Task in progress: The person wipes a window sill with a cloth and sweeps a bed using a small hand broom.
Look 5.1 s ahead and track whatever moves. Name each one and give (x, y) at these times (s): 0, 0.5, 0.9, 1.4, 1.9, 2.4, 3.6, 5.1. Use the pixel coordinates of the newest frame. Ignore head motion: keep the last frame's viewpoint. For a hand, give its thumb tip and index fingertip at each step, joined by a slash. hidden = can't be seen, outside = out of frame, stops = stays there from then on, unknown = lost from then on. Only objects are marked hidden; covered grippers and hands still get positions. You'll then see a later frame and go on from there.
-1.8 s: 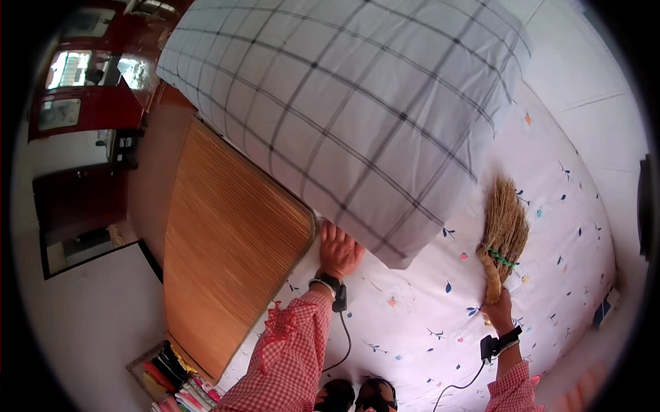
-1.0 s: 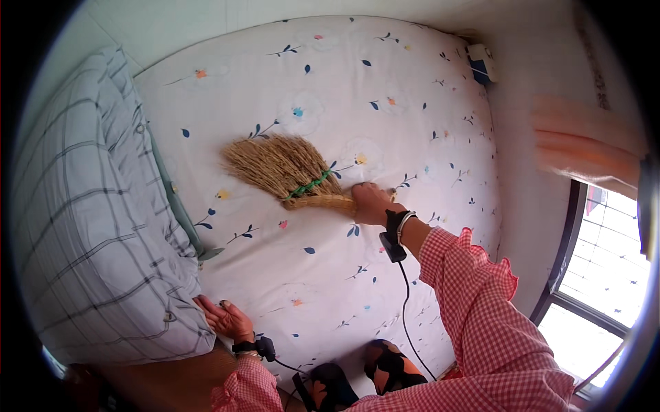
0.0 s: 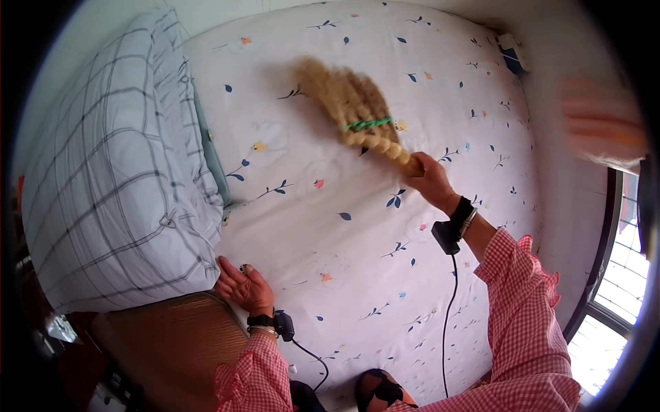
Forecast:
small straw hand broom with green tie: (365, 121) (302, 207) (423, 203) (473, 282) (483, 325) (316, 325) (313, 271) (372, 220)
left hand: (248, 265)/(222, 255) (248, 261)/(222, 253) (244, 257)/(219, 249) (238, 255)/(215, 247) (233, 251)/(208, 243) (230, 249)/(207, 242) (250, 259)/(224, 251) (200, 294)/(175, 283)
right hand: (406, 171)/(408, 155) (368, 232)/(362, 218) (423, 268)/(429, 254) (434, 320)/(440, 316) (451, 335)/(456, 335) (359, 363)/(362, 348) (360, 309)/(364, 297) (371, 285)/(384, 271)

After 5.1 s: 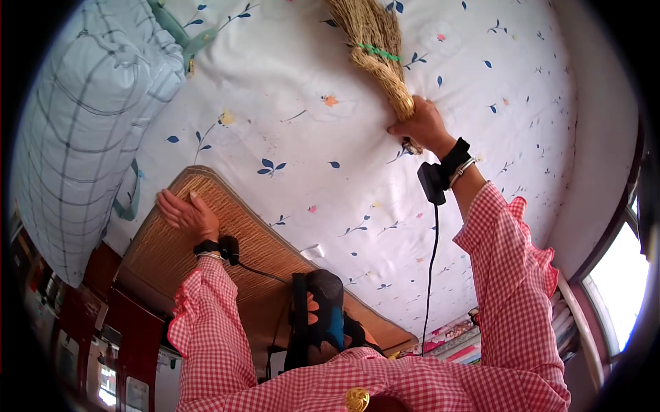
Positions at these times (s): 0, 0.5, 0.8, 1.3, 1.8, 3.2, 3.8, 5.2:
small straw hand broom with green tie: (376, 49) (397, 68) (426, 113) (413, 305) (416, 264) (392, 182) (486, 122) (340, 253)
left hand: (196, 187)/(166, 185) (195, 184)/(166, 180) (196, 180)/(169, 173) (193, 175)/(166, 166) (193, 172)/(166, 165) unknown
right hand: (393, 127)/(405, 111) (397, 121)/(404, 104) (416, 124)/(419, 110) (390, 301)/(392, 303) (364, 291)/(373, 289) (384, 251)/(402, 240) (447, 169)/(461, 169) (311, 304)/(323, 293)

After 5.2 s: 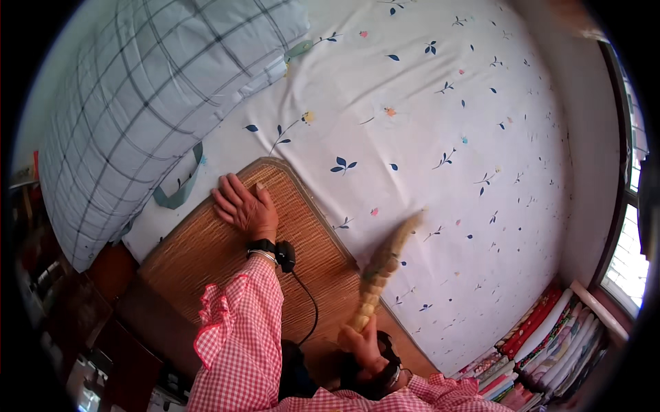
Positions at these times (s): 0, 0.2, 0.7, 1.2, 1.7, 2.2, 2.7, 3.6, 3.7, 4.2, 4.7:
small straw hand broom with green tie: (379, 268) (329, 185) (340, 118) (409, 95) (432, 26) (335, 92) (270, 199) (363, 112) (325, 111) (338, 109) (338, 109)
left hand: (251, 184)/(223, 174) (251, 185)/(223, 174) (254, 186)/(226, 174) (250, 186)/(223, 175) (247, 189)/(220, 177) (248, 193)/(221, 180) (250, 193)/(220, 182) (244, 186)/(220, 176) (243, 184)/(219, 174) (205, 171)/(190, 161) (420, 152)/(431, 133)
right hand: (352, 325)/(363, 313) (324, 280)/(336, 263) (348, 203)/(360, 188) (399, 170)/(409, 157) (439, 110)/(454, 95) (400, 129)/(390, 111) (365, 220)/(356, 196) (358, 220)/(388, 179) (349, 224)/(373, 185) (405, 257)/(421, 249) (404, 247)/(408, 244)

